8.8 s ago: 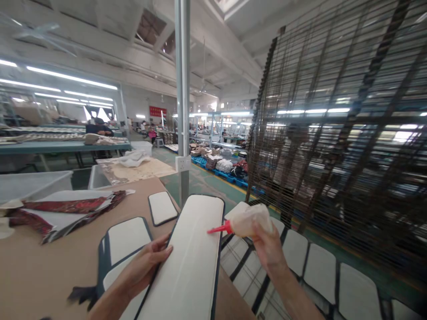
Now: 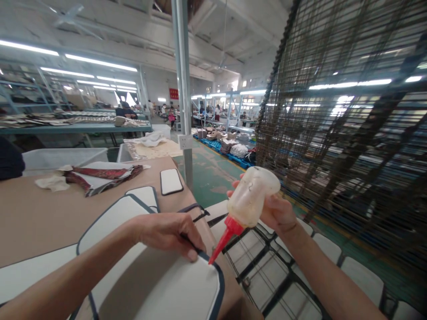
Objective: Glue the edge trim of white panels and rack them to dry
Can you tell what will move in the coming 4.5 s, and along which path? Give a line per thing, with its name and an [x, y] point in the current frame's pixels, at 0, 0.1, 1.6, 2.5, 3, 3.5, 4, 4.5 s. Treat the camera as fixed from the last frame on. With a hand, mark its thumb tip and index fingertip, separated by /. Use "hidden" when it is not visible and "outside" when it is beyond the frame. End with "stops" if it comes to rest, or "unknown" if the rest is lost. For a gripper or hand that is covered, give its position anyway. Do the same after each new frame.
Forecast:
glue squeeze bottle with red nozzle: [249, 199] [247, 196] [257, 202] [249, 214] [249, 219] [252, 218] [255, 215] [251, 208]
long white panel with dark trim: [157, 286] [155, 286] [141, 280] [128, 282] [123, 282] [124, 276] [137, 260] [147, 249]
left hand: [205, 264]/[209, 272] [202, 265]/[208, 272] [185, 236]/[187, 248] [173, 223]/[172, 236] [167, 219]/[170, 229] [162, 214]/[163, 225] [161, 209]/[162, 213] [162, 203]/[161, 208]
right hand: [268, 195]/[245, 176] [263, 192]/[243, 175] [270, 203]/[261, 177] [261, 217]/[246, 191] [261, 221]/[248, 190] [263, 221]/[252, 191] [264, 220]/[265, 196] [258, 210]/[265, 189]

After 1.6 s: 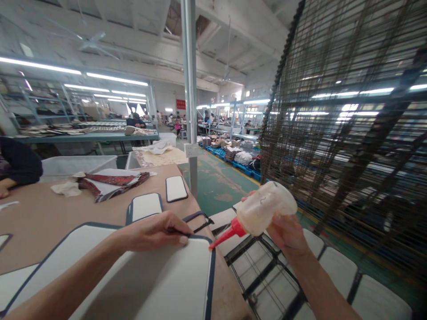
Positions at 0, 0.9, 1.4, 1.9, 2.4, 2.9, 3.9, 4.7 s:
glue squeeze bottle with red nozzle: [262, 210] [254, 223] [255, 228] [257, 227] [260, 223] [256, 216] [240, 214] [235, 226]
long white panel with dark trim: [150, 284] [138, 287] [132, 287] [133, 281] [144, 266] [154, 255] [160, 260] [155, 266]
left hand: [192, 242]/[193, 255] [180, 230]/[179, 242] [174, 225]/[176, 236] [169, 220]/[170, 231] [168, 215]/[169, 220] [169, 210]/[169, 214] [167, 207]/[163, 212] [164, 206]/[162, 207]
right hand: [275, 212]/[265, 186] [266, 226]/[251, 199] [266, 229]/[253, 198] [269, 230]/[256, 200] [269, 229]/[270, 204] [263, 219]/[270, 197] [248, 215]/[250, 193] [244, 228]/[242, 203]

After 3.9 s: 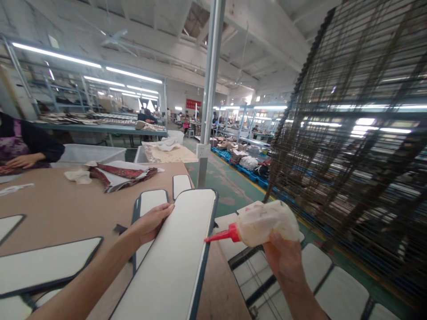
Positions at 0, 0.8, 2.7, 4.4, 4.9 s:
glue squeeze bottle with red nozzle: [263, 225] [259, 237] [270, 244] [263, 234] [226, 235]
long white panel with dark trim: [172, 262] [166, 267] hidden hidden [204, 217]
right hand: [274, 227]/[274, 204] [271, 241]/[265, 213] [281, 248]/[285, 219] [274, 238]/[266, 229] [241, 230]/[233, 225]

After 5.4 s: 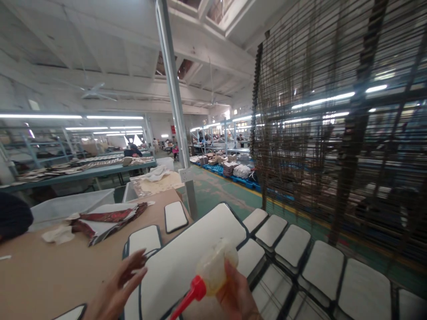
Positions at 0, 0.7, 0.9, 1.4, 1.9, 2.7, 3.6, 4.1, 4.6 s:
glue squeeze bottle with red nozzle: [214, 269] [261, 241] [258, 222] [253, 221] [259, 226] [258, 221] [251, 221] [249, 227] [247, 232]
long white panel with dark trim: [189, 260] [164, 272] [156, 285] [145, 294] [141, 295] [165, 278] [168, 273] [168, 275] [171, 270]
left hand: [150, 267]/[151, 248] [162, 242]/[170, 231] [158, 252]/[169, 241] [149, 255]/[163, 241] [148, 257]/[164, 243] [160, 253]/[168, 237] [170, 237]/[176, 225] [173, 231]/[176, 221] [174, 222]/[176, 215]
right hand: [228, 259]/[218, 254] [271, 239]/[264, 228] [267, 220]/[264, 205] [262, 221]/[255, 199] [267, 226]/[258, 202] [264, 223]/[267, 209] [257, 224]/[261, 204] [254, 229]/[257, 206] [252, 234]/[254, 210]

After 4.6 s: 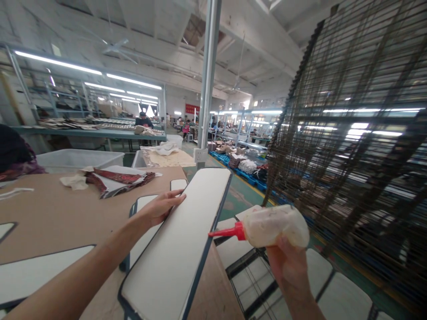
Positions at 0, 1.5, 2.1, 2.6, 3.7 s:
glue squeeze bottle with red nozzle: [272, 227] [261, 249] [258, 213] [249, 215] [241, 216]
long white panel with dark trim: [181, 240] [184, 217] [192, 240] [190, 242] [178, 238]
left hand: [191, 198]/[190, 191] [186, 188]/[184, 184] [192, 214]/[194, 198] [189, 219]/[186, 202] [176, 218]/[185, 207]
right hand: [281, 230]/[281, 207] [273, 246]/[263, 221] [265, 216]/[270, 205] [253, 219]/[261, 205] [245, 224]/[251, 214]

